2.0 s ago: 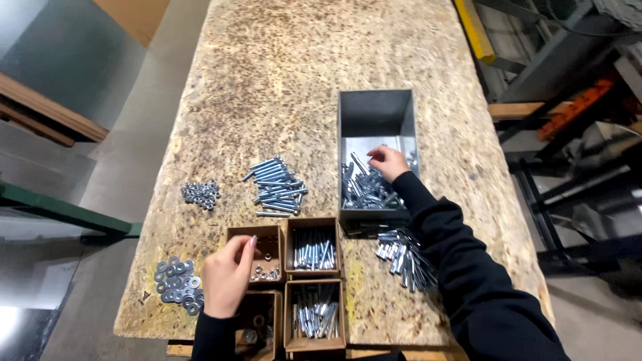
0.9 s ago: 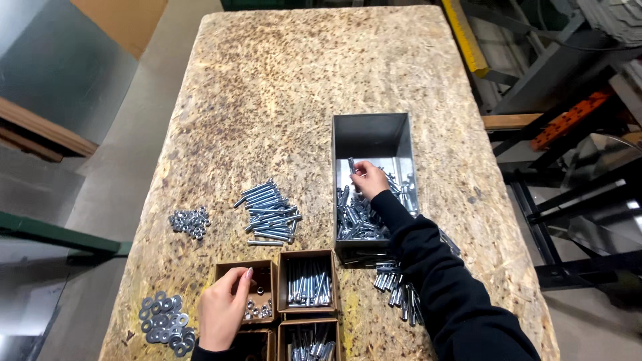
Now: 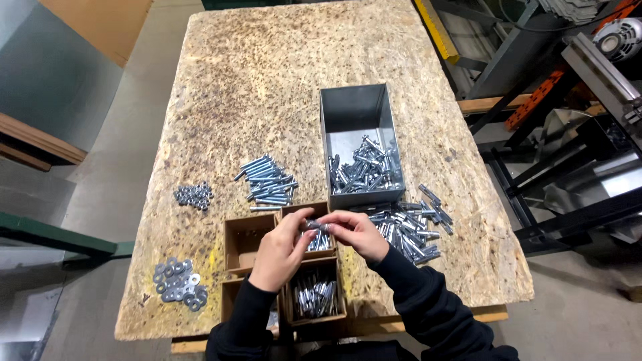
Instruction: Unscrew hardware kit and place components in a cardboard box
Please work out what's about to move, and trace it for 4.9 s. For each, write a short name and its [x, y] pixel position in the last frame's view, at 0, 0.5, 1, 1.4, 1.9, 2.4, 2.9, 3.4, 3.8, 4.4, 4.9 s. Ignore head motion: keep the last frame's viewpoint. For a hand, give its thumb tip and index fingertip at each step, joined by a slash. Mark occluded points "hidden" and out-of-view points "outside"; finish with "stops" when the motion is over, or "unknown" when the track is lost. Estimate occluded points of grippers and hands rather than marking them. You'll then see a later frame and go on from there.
steel bolt with sleeve, washer and nut: [317, 226] [308, 243] [284, 266] [285, 276] [264, 274] [263, 267] [266, 258] [264, 255] [264, 248] [264, 245] [282, 233]
left hand: [311, 230]/[310, 209] [283, 242]/[295, 247] [273, 267]/[270, 260] [277, 273]/[279, 278] [252, 266]/[254, 276] [248, 264]/[253, 259] [256, 260]/[260, 250] [247, 234]/[249, 264] [256, 233]/[254, 260] [252, 231]/[252, 243] [262, 247]/[259, 244]
right hand: [327, 224]/[319, 219] [297, 255]/[296, 239] [296, 268]/[290, 268] [286, 280]/[280, 274] [270, 277]/[261, 273] [269, 268]/[259, 264] [272, 259]/[264, 255] [266, 261]/[257, 252] [266, 257]/[258, 246] [267, 251]/[260, 241] [284, 240]/[280, 228]

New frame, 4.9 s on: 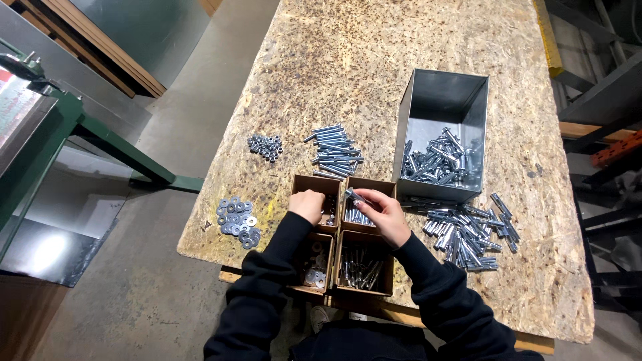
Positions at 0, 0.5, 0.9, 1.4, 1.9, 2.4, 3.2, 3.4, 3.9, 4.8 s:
steel bolt with sleeve, washer and nut: [356, 197] [347, 207] [341, 213] [374, 237] [380, 256] [429, 243] [390, 227] [381, 203] hidden hidden
left hand: [321, 208]/[320, 204] [341, 214]/[346, 188] [305, 222]/[308, 209] [316, 269]/[313, 262] [376, 251]/[376, 244] [376, 248]/[375, 246] [390, 221]/[390, 216] [379, 188]/[377, 188] [375, 202]/[379, 192] [350, 196]/[350, 191]
right hand: [357, 203]/[354, 192] [348, 211]/[345, 200] [344, 222]/[339, 212] [379, 245]/[371, 230] [384, 264]/[374, 245] [435, 252]/[429, 239] [394, 238]/[395, 217] [409, 230]/[412, 209] [460, 213]/[468, 197] [407, 158]/[408, 154]

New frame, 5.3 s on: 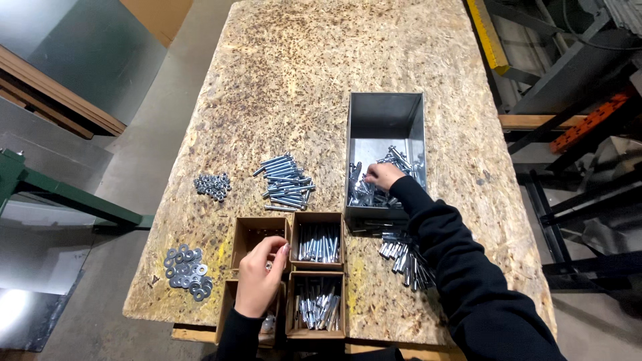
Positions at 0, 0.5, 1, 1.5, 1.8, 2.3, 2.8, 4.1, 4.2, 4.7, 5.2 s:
steel bolt with sleeve, washer and nut: [367, 178] [397, 177] [337, 243] [304, 262] [295, 261] [293, 264] [294, 266] [295, 267] [295, 265] [292, 269] [288, 271]
left hand: [284, 250]/[287, 244] [290, 240]/[294, 231] [309, 249]/[309, 226] [283, 261]/[289, 255] [283, 261]/[286, 256] [286, 262]/[293, 270] [285, 261]/[285, 265] [284, 263]/[286, 262] [285, 259]/[282, 268] [282, 270]/[286, 265] [272, 258]/[275, 283]
right hand: [365, 181]/[371, 180] [409, 172]/[410, 170] [361, 237]/[358, 236] [311, 270]/[306, 256] [303, 261]/[295, 260] [300, 270]/[298, 262] [297, 273]/[293, 265] [298, 269]/[292, 264] [294, 271]/[290, 263] [290, 274]/[282, 260] [288, 279]/[280, 264]

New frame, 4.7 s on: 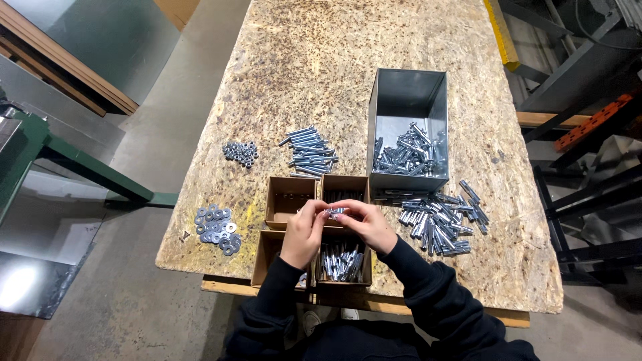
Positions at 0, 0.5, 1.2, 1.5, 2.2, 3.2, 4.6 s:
steel bolt with sleeve, washer and nut: [335, 212] [331, 214] [328, 214] [328, 209] [326, 202] [318, 203] [339, 223]
left hand: [325, 213]/[329, 209] [318, 200]/[317, 227] [314, 202]/[320, 216] [313, 197]/[316, 212] [295, 188]/[290, 202] [305, 207]/[308, 188] [303, 252]/[298, 251]
right hand: [334, 215]/[327, 203] [331, 220]/[325, 207] [326, 221]/[320, 204] [330, 213]/[322, 200] [326, 205]/[322, 192] [321, 205]/[317, 193] [346, 227]/[337, 219]

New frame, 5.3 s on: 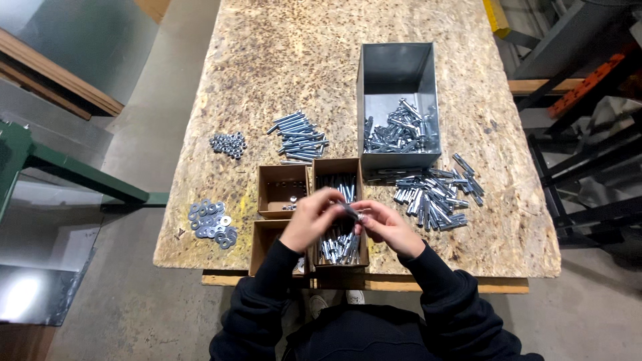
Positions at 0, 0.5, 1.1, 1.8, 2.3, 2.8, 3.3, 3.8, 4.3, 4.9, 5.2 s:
steel bolt with sleeve, washer and nut: [352, 213] [396, 198] [367, 207] [328, 167] hidden hidden hidden hidden hidden hidden hidden
steel bolt with sleeve, washer and nut: hidden hidden hidden hidden hidden hidden hidden [390, 109] [395, 108] [406, 130] [353, 174]
left hand: [346, 212]/[349, 203] [346, 228]/[346, 220] [350, 209]/[343, 195] [284, 203]/[288, 202] [261, 225]/[266, 227] [269, 216]/[271, 216] [279, 196]/[281, 197] [306, 173]/[308, 174] [330, 175]/[330, 177] [349, 166]/[351, 151] [342, 172]/[346, 159]
right hand: [364, 216]/[353, 204] [403, 204]/[396, 195] [373, 216]/[365, 202] [328, 174]/[330, 167] [334, 182]/[334, 173] [353, 178]/[344, 167] [396, 115]/[395, 105] [395, 123]/[385, 128] [392, 127]/[390, 120] [406, 140]/[403, 138] [364, 181]/[356, 176]

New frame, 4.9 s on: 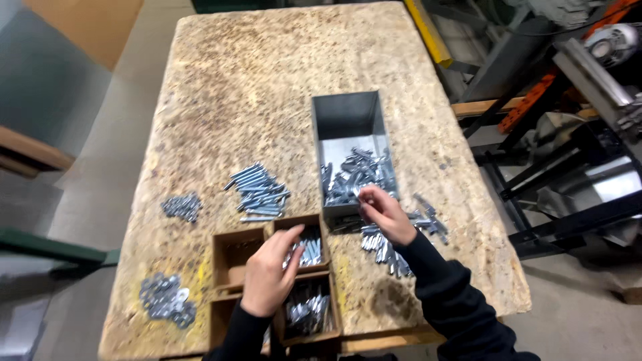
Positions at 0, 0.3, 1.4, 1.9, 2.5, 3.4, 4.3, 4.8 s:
steel bolt with sleeve, washer and nut: [359, 195] [307, 253] [261, 293] [251, 294] [241, 273] [250, 259] [260, 239] [272, 240]
left hand: [301, 246]/[302, 230] [293, 258]/[296, 242] [240, 286]/[245, 289] [227, 288]/[233, 303] [214, 260]/[223, 286] [231, 245]/[230, 265] [237, 248]/[234, 253] [246, 260]/[239, 255]
right hand: [360, 205]/[356, 204] [321, 256]/[312, 251] [272, 296]/[265, 290] [262, 297]/[256, 289] [252, 277]/[244, 267] [254, 264]/[248, 252] [262, 245]/[258, 236] [274, 246]/[272, 234]

